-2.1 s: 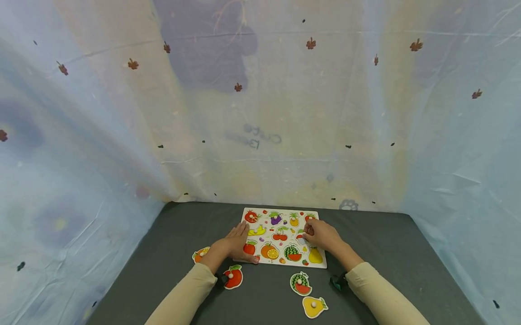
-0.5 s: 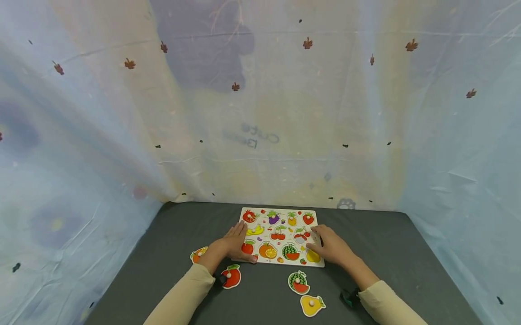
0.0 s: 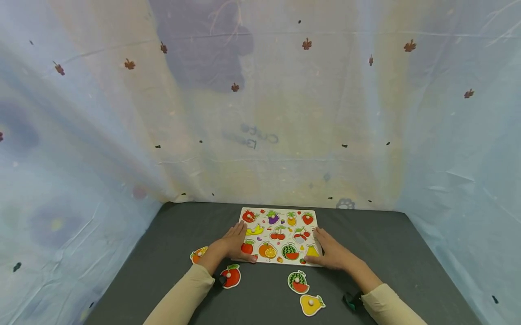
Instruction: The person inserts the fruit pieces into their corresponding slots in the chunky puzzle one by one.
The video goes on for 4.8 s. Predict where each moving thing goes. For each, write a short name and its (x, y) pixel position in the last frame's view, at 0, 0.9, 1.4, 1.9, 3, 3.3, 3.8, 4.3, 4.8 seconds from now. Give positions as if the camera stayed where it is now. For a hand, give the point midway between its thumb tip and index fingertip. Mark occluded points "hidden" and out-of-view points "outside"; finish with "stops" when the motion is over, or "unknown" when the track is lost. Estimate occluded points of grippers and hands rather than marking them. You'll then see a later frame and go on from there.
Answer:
red apple puzzle piece: (230, 277) (230, 277) (230, 277) (230, 277) (230, 277) (230, 277) (232, 274) (235, 267) (238, 257)
left hand: (248, 243) (248, 244) (241, 247) (233, 264) (225, 278) (225, 278) (227, 276) (230, 267) (233, 258)

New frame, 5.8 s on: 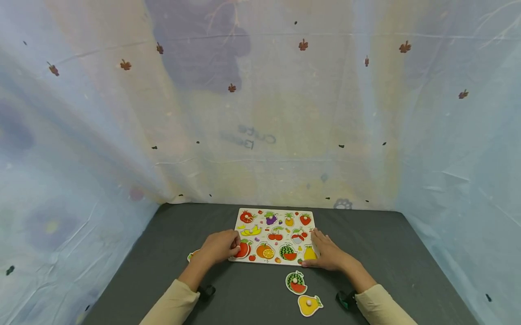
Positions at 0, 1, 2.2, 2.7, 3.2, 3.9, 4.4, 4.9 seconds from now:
left hand: (234, 250) (237, 249) (234, 248) (220, 245) (205, 245) (194, 255) stops

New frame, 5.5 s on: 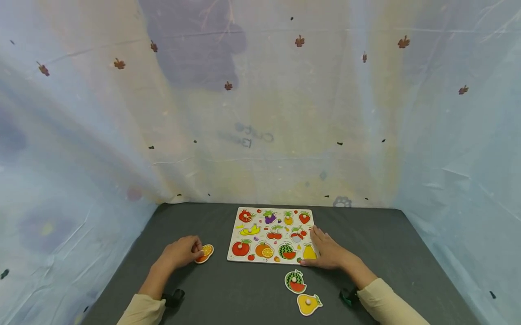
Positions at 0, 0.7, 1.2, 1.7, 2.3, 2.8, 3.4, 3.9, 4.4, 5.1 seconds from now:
orange fruit puzzle piece: (204, 254) (222, 246) (239, 244) (251, 245) (262, 248) stops
left hand: (198, 255) (217, 248) (232, 245) (245, 245) (256, 247) (261, 248) (261, 250) (261, 250) (264, 252) (279, 265)

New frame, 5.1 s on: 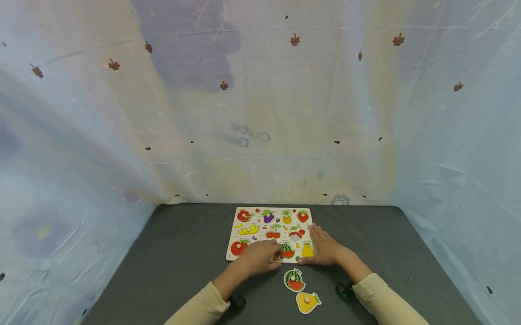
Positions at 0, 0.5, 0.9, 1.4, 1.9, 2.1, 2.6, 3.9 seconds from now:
watermelon puzzle piece: (295, 281) (295, 281) (295, 281) (295, 281) (295, 281) (295, 281) (294, 278) (282, 254)
left hand: (278, 264) (286, 274) (289, 278) (290, 280) (290, 282) (290, 282) (287, 279) (274, 255)

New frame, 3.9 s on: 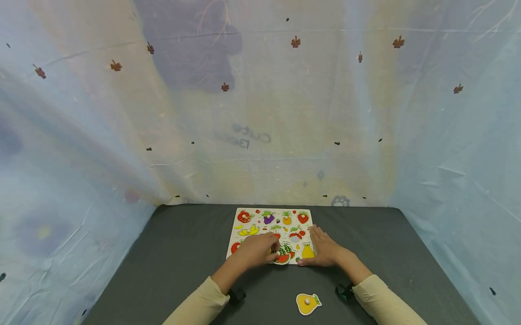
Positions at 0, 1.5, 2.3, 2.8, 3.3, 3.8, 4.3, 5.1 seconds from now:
left hand: (275, 256) (281, 251) (281, 252) (275, 251) (262, 245) (248, 244) (241, 247) (240, 248)
right hand: (302, 246) (302, 245) (302, 246) (302, 246) (305, 247) (306, 266) (308, 288) (305, 306)

